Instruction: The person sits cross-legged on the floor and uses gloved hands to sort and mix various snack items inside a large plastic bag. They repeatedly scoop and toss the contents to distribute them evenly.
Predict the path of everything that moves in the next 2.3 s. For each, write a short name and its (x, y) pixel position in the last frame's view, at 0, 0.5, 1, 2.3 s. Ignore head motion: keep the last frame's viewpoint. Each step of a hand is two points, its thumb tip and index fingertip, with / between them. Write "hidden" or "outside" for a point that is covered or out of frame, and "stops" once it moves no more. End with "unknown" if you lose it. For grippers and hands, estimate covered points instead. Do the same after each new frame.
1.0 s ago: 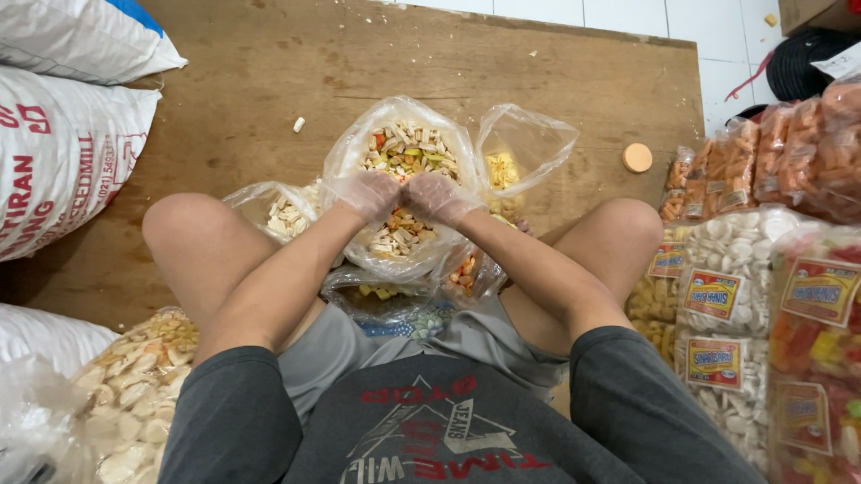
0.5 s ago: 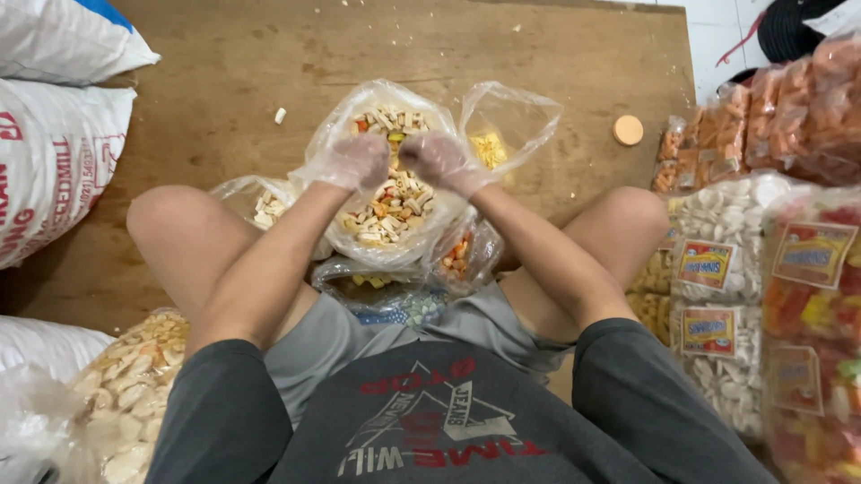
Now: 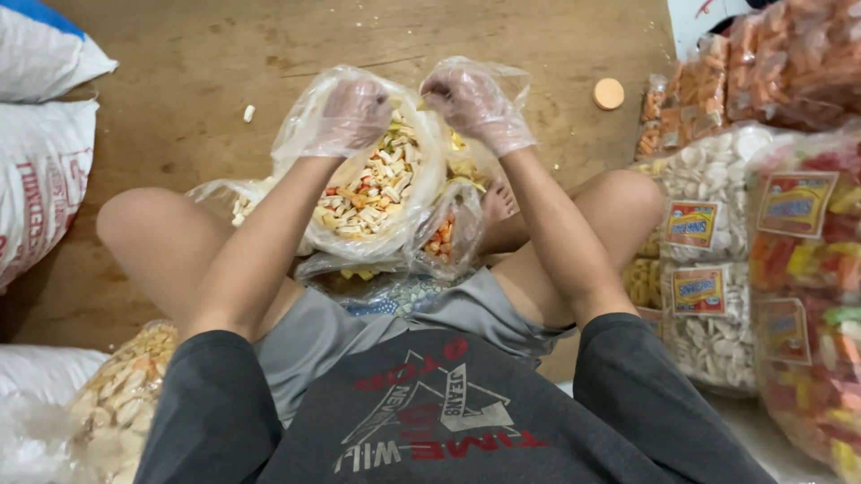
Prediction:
small yellow snack piece: (424, 105) (482, 69) (489, 69) hidden
left hand: (382, 95)/(377, 117) (457, 66)/(463, 82) (468, 62)/(468, 80) (345, 143)/(341, 151)
right hand: (427, 95)/(423, 96) (496, 65)/(493, 68) (503, 64)/(500, 64) (385, 166)/(384, 155)

